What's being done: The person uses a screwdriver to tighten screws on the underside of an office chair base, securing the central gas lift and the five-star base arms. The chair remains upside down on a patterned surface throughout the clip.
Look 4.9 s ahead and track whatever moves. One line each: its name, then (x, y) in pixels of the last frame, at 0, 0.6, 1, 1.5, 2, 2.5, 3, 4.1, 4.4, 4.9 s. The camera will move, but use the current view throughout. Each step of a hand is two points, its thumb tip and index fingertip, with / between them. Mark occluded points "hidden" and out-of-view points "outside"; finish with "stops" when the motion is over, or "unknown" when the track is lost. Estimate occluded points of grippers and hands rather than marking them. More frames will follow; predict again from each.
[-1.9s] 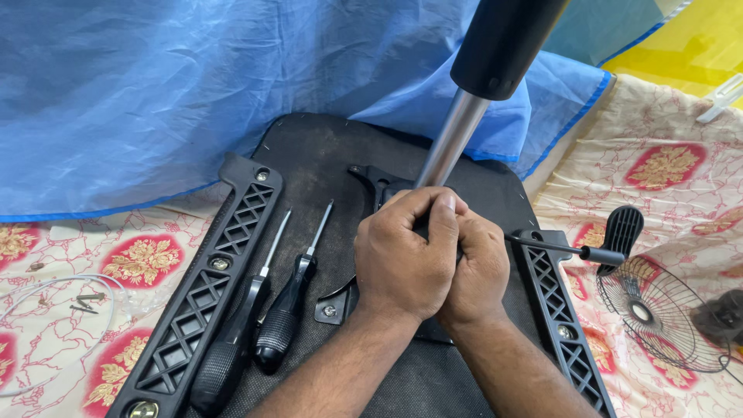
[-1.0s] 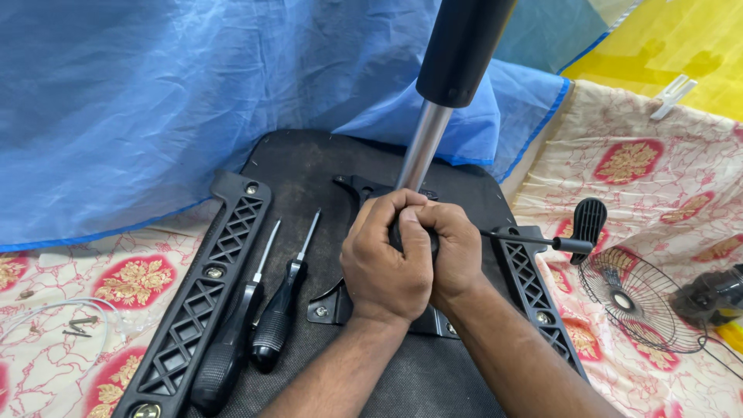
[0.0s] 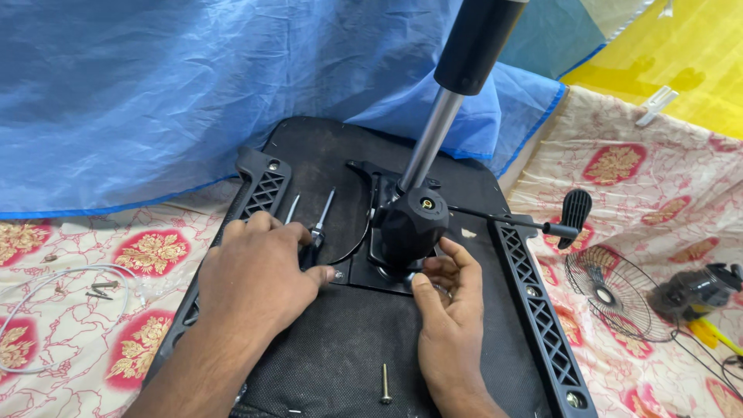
black-handled Phillips screwdriver: (316, 232) (316, 232) (316, 232) (316, 232) (316, 232) (316, 232) (316, 232) (417, 231) (426, 264) (376, 319)
black tilt tension knob: (414, 225) (414, 225) (414, 225) (414, 225) (437, 222) (422, 236) (435, 231) stops
black office chair: (371, 273) (371, 273) (371, 273) (371, 273) (371, 273) (371, 273) (371, 273) (371, 273) (371, 273) (398, 285)
left hand: (332, 274)/(307, 236) (314, 263)/(289, 248) (325, 256)/(290, 242) (386, 257)/(361, 211) (472, 250)/(400, 172) (424, 272)/(414, 200) (362, 296)/(333, 238) (434, 273)/(386, 230) (383, 366)/(384, 334) (291, 368)/(301, 292)
right hand: (419, 278)/(441, 242) (409, 323)/(397, 315) (423, 360)/(415, 344) (443, 321)/(438, 289) (416, 191)/(406, 183) (431, 195)/(412, 192) (444, 260)/(471, 214) (446, 247)/(426, 219) (429, 284)/(435, 255) (377, 346)/(386, 303)

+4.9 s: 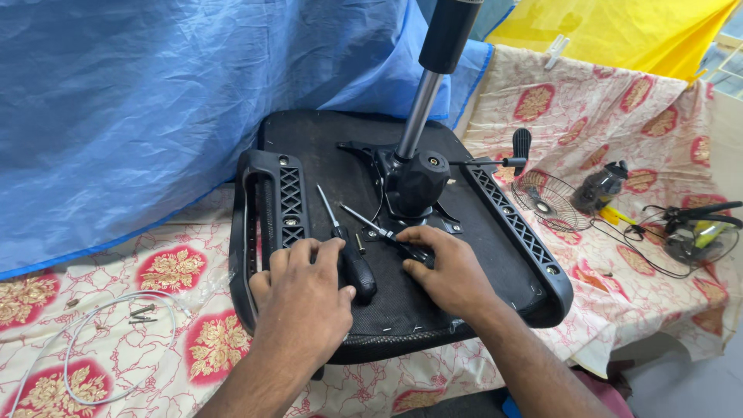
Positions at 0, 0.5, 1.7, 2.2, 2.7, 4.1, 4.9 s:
black-handled Phillips screwdriver: (401, 244) (471, 212) (470, 122) (389, 56) (364, 52) (352, 69) (353, 54)
long metal screw: (443, 286) (443, 286) (348, 151) (343, 133) (340, 137) hidden (332, 136)
left hand: (353, 292)/(340, 240) (408, 283)/(413, 269) (349, 152)/(345, 147) (353, 131)/(351, 137) (344, 119)/(349, 126) (344, 139)/(346, 133) (334, 138)/(343, 119)
right hand: (402, 265)/(400, 235) (489, 229)/(485, 208) (470, 124)/(480, 98) (383, 73)/(382, 9) (361, 56)/outside (355, 80)/(371, 26) (365, 56)/outside

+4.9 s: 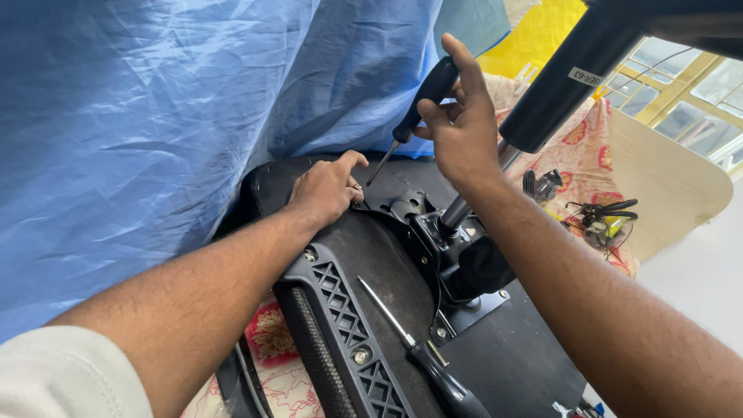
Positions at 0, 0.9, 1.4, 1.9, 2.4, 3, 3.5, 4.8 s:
black-handled Phillips screwdriver: (418, 110) (415, 124) (417, 124) (417, 119) (413, 125) (407, 143) (481, 165) (447, 345)
left hand: (359, 194)/(364, 169) (370, 205)/(366, 196) (372, 208)/(367, 197) (369, 204)/(366, 196) (369, 201)/(369, 195) (373, 198)/(369, 198) (372, 199)/(371, 197) (363, 195)/(364, 191)
right hand: (422, 109)/(450, 37) (418, 125)/(437, 61) (421, 122)/(436, 59) (420, 119)/(435, 54) (414, 128)/(422, 66) (395, 143)/(420, 100) (466, 150)/(517, 98) (453, 310)/(448, 270)

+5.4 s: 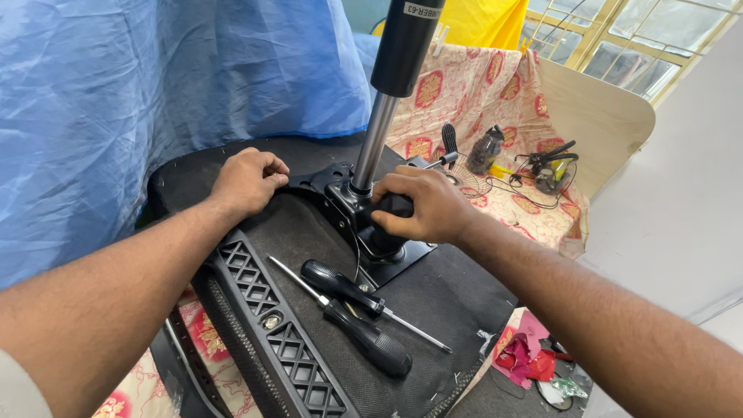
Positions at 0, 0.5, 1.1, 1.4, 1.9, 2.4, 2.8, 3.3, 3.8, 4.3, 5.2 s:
right hand: (378, 218)/(380, 199) (366, 210)/(374, 200) (373, 200)/(376, 199) (374, 199)/(378, 191) (405, 238)/(381, 203) (385, 217)/(384, 202) (373, 198)/(381, 193) (379, 219)/(375, 210) (370, 203)/(380, 199) (379, 213)/(377, 208) (393, 236)/(376, 214)

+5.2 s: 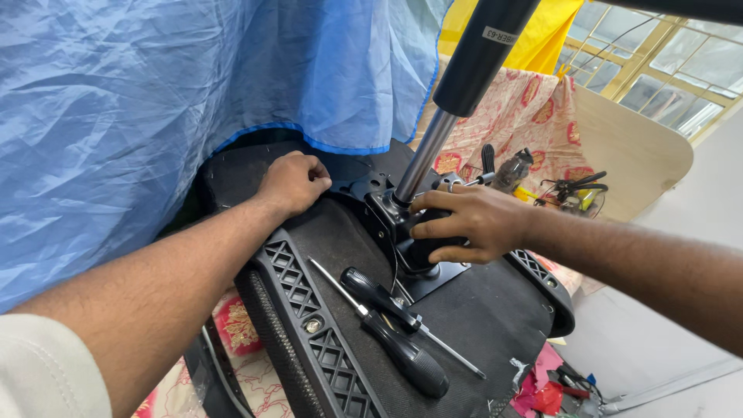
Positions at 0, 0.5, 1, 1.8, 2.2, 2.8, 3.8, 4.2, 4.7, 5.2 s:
black-handled Phillips screwdriver: (395, 309) (395, 309) (374, 300) (339, 85) (339, 106) (338, 101) (324, 101) (328, 96) (331, 102) (324, 100)
left hand: (323, 183)/(319, 181) (320, 186)/(323, 182) (316, 184)/(323, 177) (316, 182)/(322, 176) (316, 181)/(322, 178) (316, 176)/(322, 180) (322, 166)/(321, 164) (323, 166)/(322, 166) (323, 160)/(314, 154) (336, 119)/(330, 105)
right hand: (434, 257)/(418, 232) (397, 220)/(404, 207) (360, 309)/(355, 260) (352, 72)/(359, 13) (348, 100)/(347, 47) (348, 92)/(347, 45) (324, 62)/(315, 41) (322, 52)/(332, 54) (323, 63)/(348, 67) (315, 55)/(337, 59)

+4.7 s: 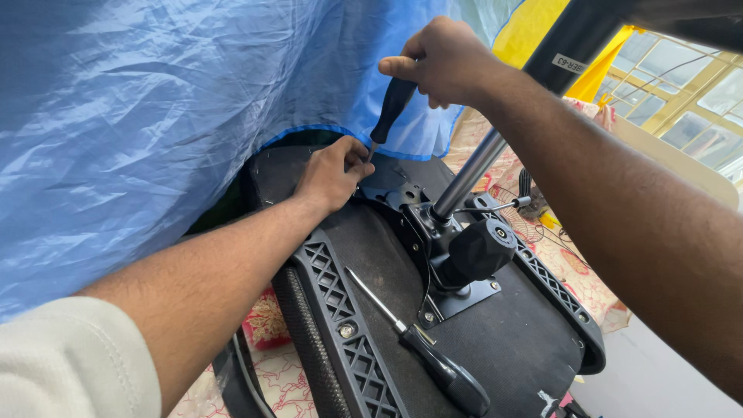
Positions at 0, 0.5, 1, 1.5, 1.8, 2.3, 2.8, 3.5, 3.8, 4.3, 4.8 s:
black-handled Phillips screwdriver: (390, 110) (385, 108) (389, 110) (389, 112) (386, 114) (392, 113) (388, 114) (386, 111) (387, 108) (380, 108) (374, 110)
left hand: (372, 166)/(362, 159) (390, 127)/(384, 112) (391, 114)/(393, 88) (391, 114)/(390, 94) (389, 113)/(399, 104) (394, 125)/(397, 106) (396, 114)/(400, 102) (391, 126)/(387, 109) (396, 132)/(390, 100) (393, 126)/(393, 100) (396, 133)/(393, 103)
right hand: (386, 70)/(408, 76) (382, 63)/(400, 68) (394, 78)/(381, 60) (405, 74)/(401, 59) (407, 84)/(395, 60) (403, 78)/(411, 68) (408, 87)/(389, 61) (418, 85)/(390, 77) (422, 79)/(391, 67) (404, 84)/(376, 72) (401, 78)/(377, 52)

